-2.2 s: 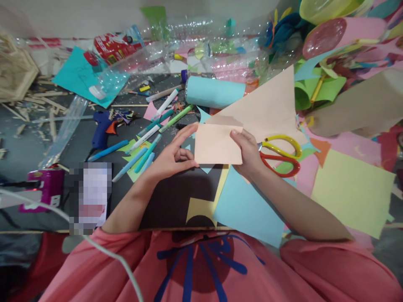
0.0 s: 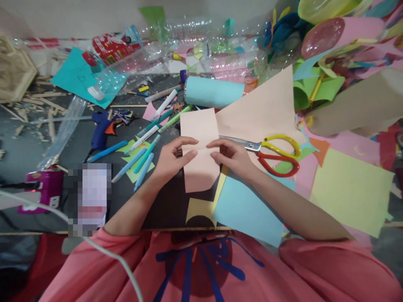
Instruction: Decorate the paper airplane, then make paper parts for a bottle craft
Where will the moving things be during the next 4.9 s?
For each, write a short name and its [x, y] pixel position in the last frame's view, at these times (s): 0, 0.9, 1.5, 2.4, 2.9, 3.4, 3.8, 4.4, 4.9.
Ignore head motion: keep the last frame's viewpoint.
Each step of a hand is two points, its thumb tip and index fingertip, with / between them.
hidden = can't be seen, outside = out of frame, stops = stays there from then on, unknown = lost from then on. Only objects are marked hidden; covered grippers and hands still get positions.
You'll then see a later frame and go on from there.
small peach paper sheet: [200, 149] [203, 150] [202, 154] [203, 153] [203, 156] [202, 154] [200, 152] [203, 137] [208, 143]
left hand: [199, 152]/[196, 146] [202, 155]/[203, 149] [202, 155]/[202, 154] [200, 153]/[200, 153] [203, 156]/[201, 158] [200, 154]/[197, 158] [193, 147]/[189, 150] [190, 149]/[188, 150] [202, 152]/[199, 143]
right hand: [208, 155]/[206, 149] [210, 153]/[211, 151] [209, 158]/[207, 157] [207, 153]/[205, 154] [204, 158]/[202, 158] [206, 153]/[205, 156] [212, 151]/[209, 151] [219, 156]/[224, 127] [213, 150]/[208, 148]

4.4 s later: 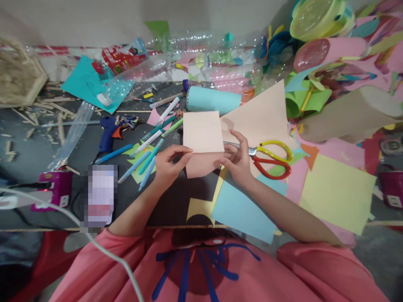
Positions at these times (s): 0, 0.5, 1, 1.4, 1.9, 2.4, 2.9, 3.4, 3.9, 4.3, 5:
small peach paper sheet: [203, 143] [208, 148] [208, 172] [207, 146] [204, 144] [202, 145] [198, 147] [197, 145] [202, 146] [205, 147] [206, 148]
scissors with red and yellow handles: [255, 153] [255, 153] [255, 153] [255, 153] [255, 153] [258, 152] [254, 151] [271, 154] [274, 161] [270, 161] [268, 161]
left hand: [192, 153]/[189, 154] [202, 156]/[199, 147] [198, 156]/[201, 157] [198, 157]/[191, 132] [195, 157]/[203, 147] [188, 153]/[196, 147] [191, 154]/[196, 141] [191, 153]/[195, 142] [194, 160]/[199, 144] [197, 164]/[203, 147] [198, 164]/[204, 147]
right hand: [218, 160]/[223, 133] [212, 155]/[208, 152] [215, 156]/[208, 158] [216, 147]/[222, 158] [243, 135]/[237, 147] [277, 164]/[260, 148] [264, 158]/[253, 149] [267, 163]/[267, 155] [266, 176]/[263, 160] [261, 175]/[260, 161] [258, 175]/[257, 160]

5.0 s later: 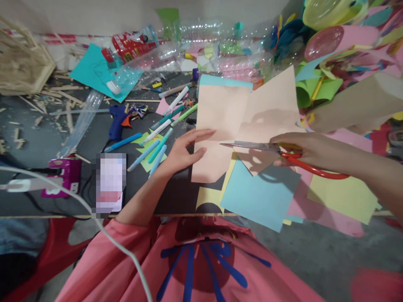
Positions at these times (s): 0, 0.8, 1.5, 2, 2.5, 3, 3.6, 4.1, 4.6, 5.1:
small peach paper sheet: [218, 133] [219, 135] [219, 135] [219, 135] [221, 136] [221, 137] [222, 137] [222, 137] [177, 93] [205, 107]
peach paper offcut with clipped corner: hidden hidden hidden hidden hidden hidden hidden hidden [187, 138] [208, 152]
scissors with red and yellow handles: [278, 148] [272, 149] [268, 149] [267, 148] [262, 148] [261, 149] [258, 149] [255, 151] [261, 150] [259, 151]
right hand: [269, 162]/[265, 150] [266, 158]/[264, 151] [259, 161]/[259, 152] [260, 156]/[259, 149] [255, 158]/[255, 152] [254, 159]/[254, 151] [251, 160]/[253, 155] [247, 163]/[252, 159] [255, 156]/[256, 151] [244, 140]/[238, 138]

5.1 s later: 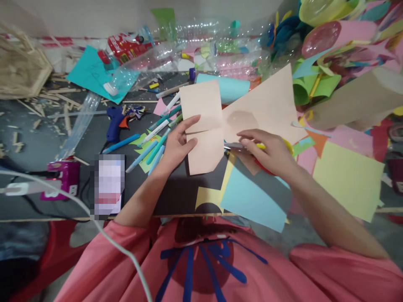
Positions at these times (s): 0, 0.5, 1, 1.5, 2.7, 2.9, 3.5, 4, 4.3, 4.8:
small peach paper sheet: [201, 107] [208, 119] [209, 142] [211, 155] [212, 146] [212, 145] [210, 155] [208, 152] [207, 152] [209, 157]
peach paper offcut with clipped corner: [206, 152] [206, 156] [206, 131] stops
left hand: [201, 139]/[198, 118] [200, 144]/[205, 127] [198, 136]/[200, 139] [211, 140]/[209, 143] [213, 147]/[211, 142] [212, 146]/[211, 143] [211, 144]/[210, 147] [206, 140]/[207, 140] [203, 139]/[205, 139] [211, 146]/[210, 146]
right hand: [242, 139]/[237, 137] [221, 132]/[222, 128] [223, 141]/[223, 146] [214, 140]/[214, 138] [212, 144]/[211, 143] [211, 144]/[211, 144] [213, 144]/[211, 146] [218, 139]/[214, 139] [218, 138]/[216, 140] [212, 145]/[210, 146]

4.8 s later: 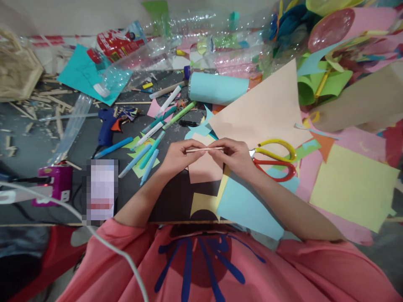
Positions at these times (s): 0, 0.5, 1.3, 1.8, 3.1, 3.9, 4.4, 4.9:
left hand: [207, 151]/[206, 150] [207, 150]/[206, 151] [201, 145]/[201, 145] [205, 148]/[205, 147] [202, 148]/[205, 150] stops

